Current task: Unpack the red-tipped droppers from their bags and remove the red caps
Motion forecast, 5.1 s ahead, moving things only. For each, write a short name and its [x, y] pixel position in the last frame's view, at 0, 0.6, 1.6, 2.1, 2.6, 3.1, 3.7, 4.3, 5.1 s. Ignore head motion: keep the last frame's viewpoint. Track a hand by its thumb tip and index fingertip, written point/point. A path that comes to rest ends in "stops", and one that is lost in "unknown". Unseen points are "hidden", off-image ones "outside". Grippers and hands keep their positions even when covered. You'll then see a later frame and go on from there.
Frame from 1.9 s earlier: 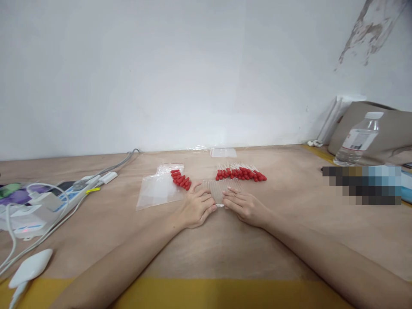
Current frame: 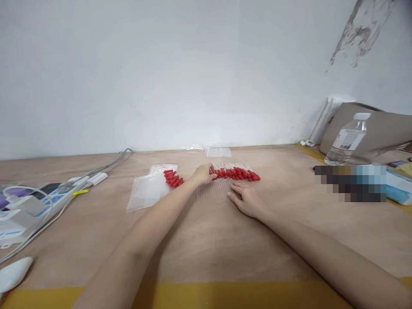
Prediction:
glass dropper tube: [213, 169] [206, 165] [204, 176] [217, 190] [218, 201] [216, 204] [241, 180] hidden hidden
red dropper cap: [212, 175] [204, 170] [196, 185] [203, 193] [206, 199] [209, 204] [168, 169] hidden hidden
red dropper cap: hidden hidden [207, 177] [207, 177] [207, 177] [207, 177] [207, 177] [207, 177] [198, 172]
left hand: [216, 175]/[214, 173] [205, 171]/[203, 169] [195, 192]/[194, 190] [198, 199]/[201, 196] [211, 206]/[215, 197] [209, 204]/[209, 206] [168, 169]/[173, 164] [179, 162]/[180, 161] [194, 173]/[193, 177]
right hand: [229, 193]/[227, 189] [236, 186]/[233, 186] unknown

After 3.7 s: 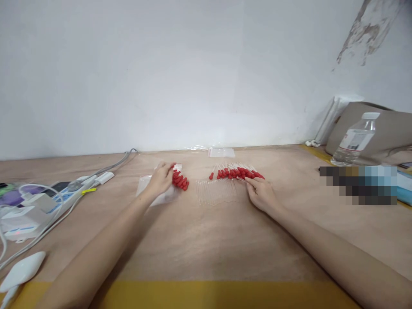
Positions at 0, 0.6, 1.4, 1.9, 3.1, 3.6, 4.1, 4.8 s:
glass dropper tube: [214, 169] [214, 169] [212, 164] [224, 197] [220, 204] [244, 188] [245, 183] hidden
red dropper cap: [211, 176] [211, 176] [202, 171] [211, 197] [214, 205] [189, 183] [171, 166] hidden
left hand: [172, 169]/[177, 164] [184, 162]/[184, 161] [198, 173]/[197, 177] [206, 200]/[206, 202] [215, 204]/[212, 208] [196, 188]/[196, 195] [175, 169]/[175, 165] [222, 175]/[216, 174]
right hand: [249, 183]/[244, 179] [236, 191]/[237, 188] [237, 188]/[237, 183] [228, 200]/[224, 189] [228, 205]/[222, 203] [242, 190]/[238, 188] [250, 188]/[246, 184] [243, 185]/[242, 189]

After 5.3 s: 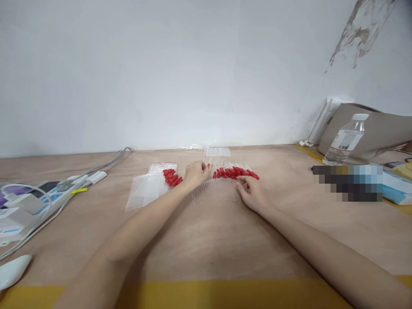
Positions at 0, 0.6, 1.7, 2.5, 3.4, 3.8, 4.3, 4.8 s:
glass dropper tube: [211, 160] [217, 197] [233, 193] [237, 184] hidden hidden hidden hidden
red dropper cap: [209, 167] [204, 199] hidden [162, 174] [159, 176] stops
glass dropper tube: hidden hidden hidden hidden [216, 167] [215, 167] [211, 184] [216, 202]
red dropper cap: hidden hidden hidden hidden [215, 175] [208, 180] [196, 190] [204, 202]
left hand: [208, 168]/[206, 170] [199, 202]/[202, 200] [192, 196]/[189, 203] [162, 169]/[161, 172] [212, 176]/[208, 176] [212, 169]/[207, 172] [191, 194]/[192, 192] [204, 208]/[206, 199]
right hand: [238, 183]/[237, 179] [223, 201]/[216, 191] [236, 196]/[226, 192] [239, 188]/[238, 187] [242, 182]/[238, 183] [241, 182]/[239, 184] [231, 191]/[230, 175] [220, 204]/[215, 201]

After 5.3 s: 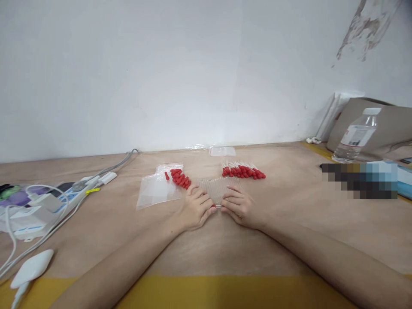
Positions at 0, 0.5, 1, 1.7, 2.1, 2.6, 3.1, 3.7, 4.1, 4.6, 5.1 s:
glass dropper tube: [220, 206] [223, 205] [250, 184] hidden hidden hidden hidden hidden hidden hidden hidden
red dropper cap: [214, 207] [184, 189] [162, 176] hidden hidden hidden hidden hidden hidden hidden hidden
glass dropper tube: hidden hidden hidden hidden [227, 164] [224, 163] [224, 197] [220, 202] [221, 206] [238, 194] [250, 182]
red dropper cap: hidden hidden hidden hidden [226, 170] [212, 169] [212, 197] [214, 202] [195, 193] [176, 183] [161, 175]
left hand: [214, 207]/[211, 208] [207, 206]/[202, 212] [168, 172]/[167, 172] [190, 169]/[189, 169] [231, 173]/[228, 167] [211, 173]/[213, 170] [205, 200]/[210, 197] [216, 203]/[215, 203] [215, 205]/[211, 212] [200, 199]/[198, 207] [167, 176]/[168, 173]
right hand: [223, 207]/[221, 208] [235, 205]/[228, 204] [254, 185]/[247, 181] [245, 188]/[241, 183] [245, 187]/[242, 183] [245, 182]/[244, 176] [227, 201]/[222, 190] [223, 203]/[221, 203] [227, 207]/[221, 205] [242, 196]/[235, 195] [255, 185]/[249, 180]

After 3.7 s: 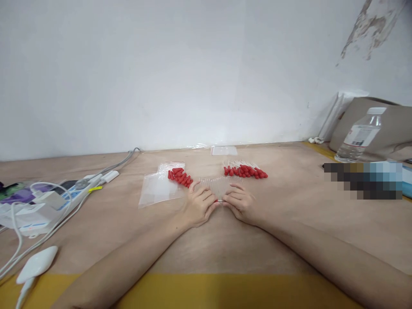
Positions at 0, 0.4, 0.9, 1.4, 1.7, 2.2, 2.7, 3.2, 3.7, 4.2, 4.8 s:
glass dropper tube: [222, 202] [223, 205] [240, 193] [252, 182] [248, 186] hidden hidden hidden hidden hidden hidden
red dropper cap: [216, 202] [197, 192] [178, 182] [163, 175] [162, 174] hidden hidden hidden hidden hidden hidden
glass dropper tube: hidden hidden hidden hidden hidden hidden [227, 165] [222, 171] [223, 199] [221, 204] [224, 205]
red dropper cap: hidden hidden hidden hidden hidden hidden [226, 171] [212, 176] [212, 198] [216, 205] [183, 188]
left hand: [218, 202]/[217, 202] [217, 205]/[213, 212] [202, 199]/[200, 206] [168, 175]/[169, 172] [168, 171]/[167, 171] [192, 165]/[191, 165] [228, 168]/[224, 169] [209, 179]/[211, 177] [209, 202]/[214, 197] [217, 206]/[214, 206] [205, 205]/[203, 209]
right hand: [225, 203]/[223, 202] [229, 206]/[223, 204] [244, 196]/[237, 195] [257, 185]/[251, 180] [251, 185]/[250, 189] unknown

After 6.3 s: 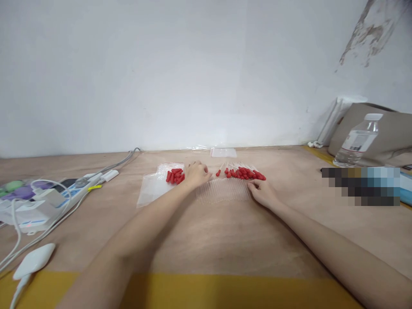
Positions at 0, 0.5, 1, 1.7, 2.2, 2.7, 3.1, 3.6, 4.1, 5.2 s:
glass dropper tube: [222, 167] [215, 159] [221, 202] [218, 205] [217, 209] [216, 211] [244, 185] [251, 182] [247, 184] hidden
red dropper cap: [218, 173] [208, 167] [208, 202] [212, 205] [211, 209] [210, 212] [185, 193] [164, 178] hidden hidden
red-tipped dropper: hidden hidden hidden hidden hidden hidden hidden hidden [227, 171] [220, 163]
left hand: [212, 172]/[207, 174] [208, 170]/[205, 172] [204, 204]/[203, 201] [212, 207]/[209, 208] [211, 207]/[206, 215] [209, 209]/[204, 220] [176, 182]/[178, 189] [169, 180]/[168, 176] [168, 175]/[168, 175] [218, 168]/[217, 171]
right hand: [250, 184]/[247, 187] [249, 181]/[247, 181] [225, 205]/[220, 194] [219, 207]/[216, 206] [220, 210]/[217, 207] [225, 212]/[219, 211] [246, 187]/[240, 184] [251, 184]/[252, 188] [248, 184]/[247, 187] [248, 181]/[248, 179]

